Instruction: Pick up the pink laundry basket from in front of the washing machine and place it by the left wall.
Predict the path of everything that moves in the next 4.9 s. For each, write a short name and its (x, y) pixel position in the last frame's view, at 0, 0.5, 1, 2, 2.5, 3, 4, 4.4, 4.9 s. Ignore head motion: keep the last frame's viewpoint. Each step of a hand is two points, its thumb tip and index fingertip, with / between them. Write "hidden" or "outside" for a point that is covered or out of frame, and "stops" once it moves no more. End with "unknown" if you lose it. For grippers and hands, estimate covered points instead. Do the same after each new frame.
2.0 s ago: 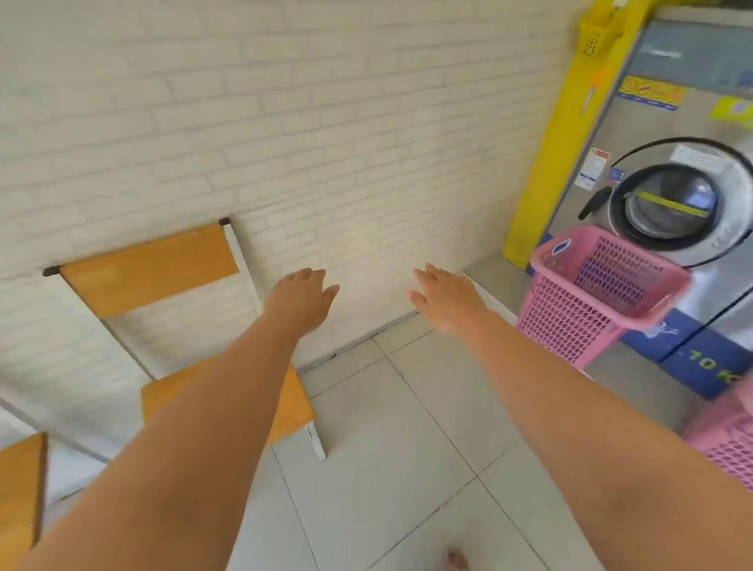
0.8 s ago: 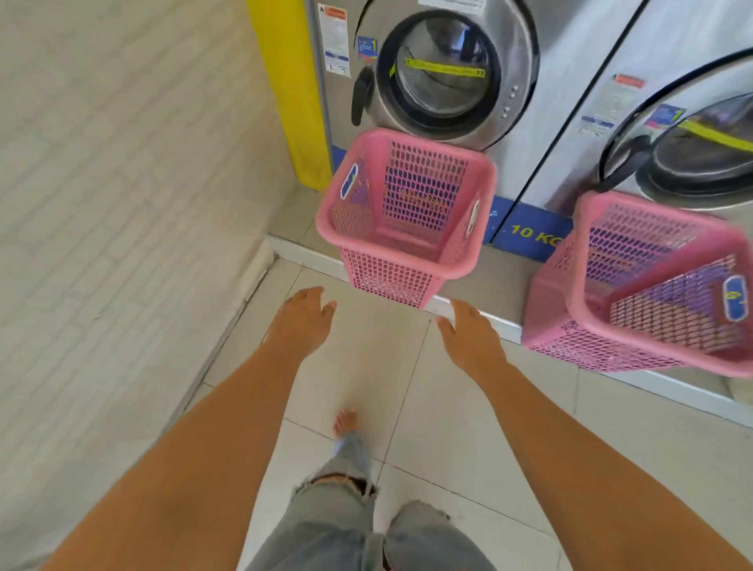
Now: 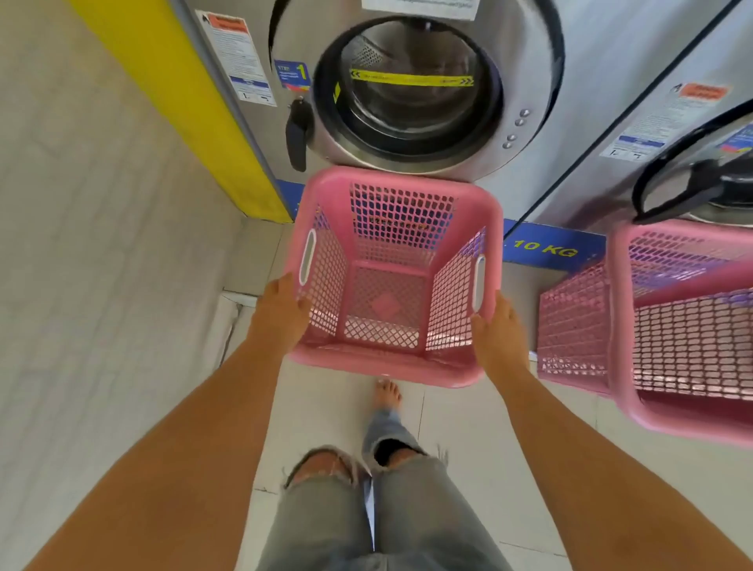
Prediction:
pink square laundry basket: (394, 279) (391, 283) (390, 291) (246, 477) outside outside outside (271, 538) (271, 538)
left hand: (305, 297)/(295, 277) (312, 261)/(306, 229) (302, 263)/(305, 234) outside outside outside outside outside outside
right hand: (475, 317)/(490, 302) (472, 281)/(488, 249) (484, 283)/(485, 251) (305, 438)/(279, 402) outside outside/(132, 569) (159, 558)/(128, 552) outside/(151, 565) outside/(225, 569)

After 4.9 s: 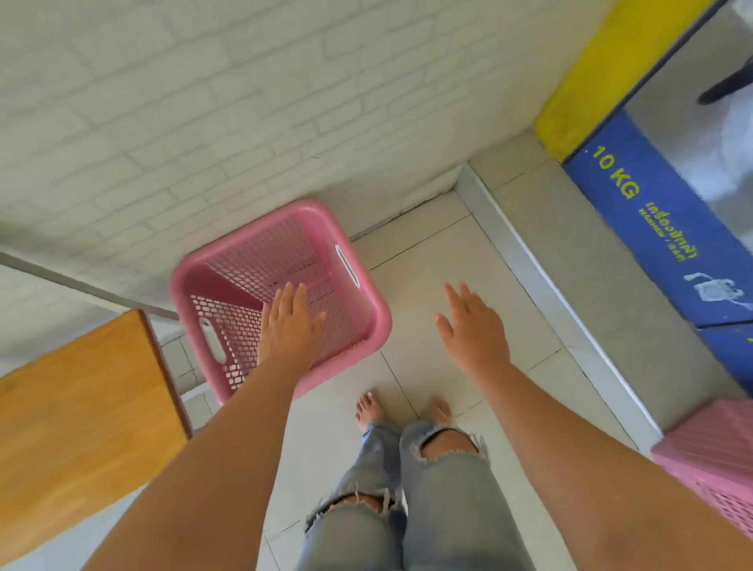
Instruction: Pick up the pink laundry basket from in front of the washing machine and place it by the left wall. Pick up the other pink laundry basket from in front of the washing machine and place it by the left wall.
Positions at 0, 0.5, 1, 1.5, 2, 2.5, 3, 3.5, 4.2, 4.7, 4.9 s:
pink square laundry basket: (712, 459) (712, 459) (712, 459) (712, 459) (712, 459) outside outside outside (582, 462) (454, 370) (366, 353)
left hand: (320, 311)/(296, 282) (528, 363)/(509, 323) outside outside outside outside outside outside outside/(554, 518) outside outside
right hand: (439, 315)/(450, 285) (664, 445)/(674, 416) outside outside outside outside outside outside outside outside outside

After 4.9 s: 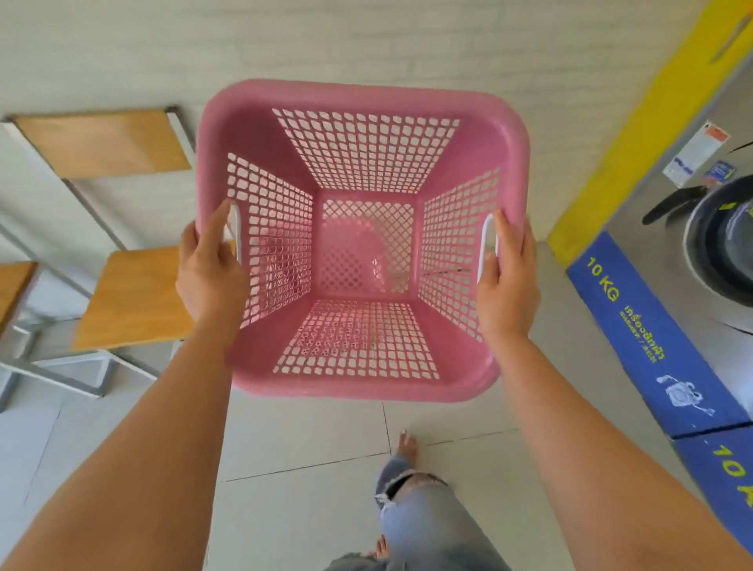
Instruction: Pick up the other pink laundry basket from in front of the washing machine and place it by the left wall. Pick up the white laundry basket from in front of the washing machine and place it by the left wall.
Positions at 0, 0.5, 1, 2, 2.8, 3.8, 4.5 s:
pink square laundry basket: (365, 243) (311, 221) (315, 241) (324, 274) (336, 277) stops
left hand: (221, 252)/(223, 203) (210, 214)/(213, 186) (237, 229)/(243, 210) (271, 277)/(267, 262) (299, 262)/(296, 251) (583, 509)/(585, 483) outside
right hand: (497, 255)/(501, 212) (396, 201)/(391, 173) (377, 216)/(373, 200) (376, 270)/(377, 253) (393, 292)/(408, 280) outside outside

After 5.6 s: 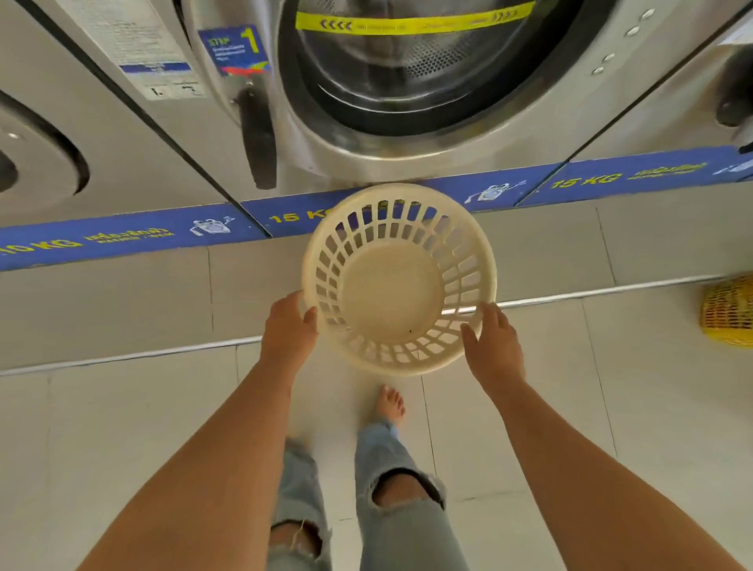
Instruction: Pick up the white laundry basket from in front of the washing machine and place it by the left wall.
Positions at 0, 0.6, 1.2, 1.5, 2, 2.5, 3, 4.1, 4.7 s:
white round laundry basket: (398, 280) (398, 280) (325, 340) (211, 424) outside outside outside outside outside
left hand: (312, 308)/(302, 294) (315, 290)/(313, 262) (219, 363)/(219, 329) (88, 492)/(82, 448) outside outside outside outside outside
right hand: (467, 326)/(479, 303) (476, 273)/(478, 245) (417, 316)/(408, 283) (305, 374)/(283, 340) (54, 510)/(8, 490) outside outside outside outside

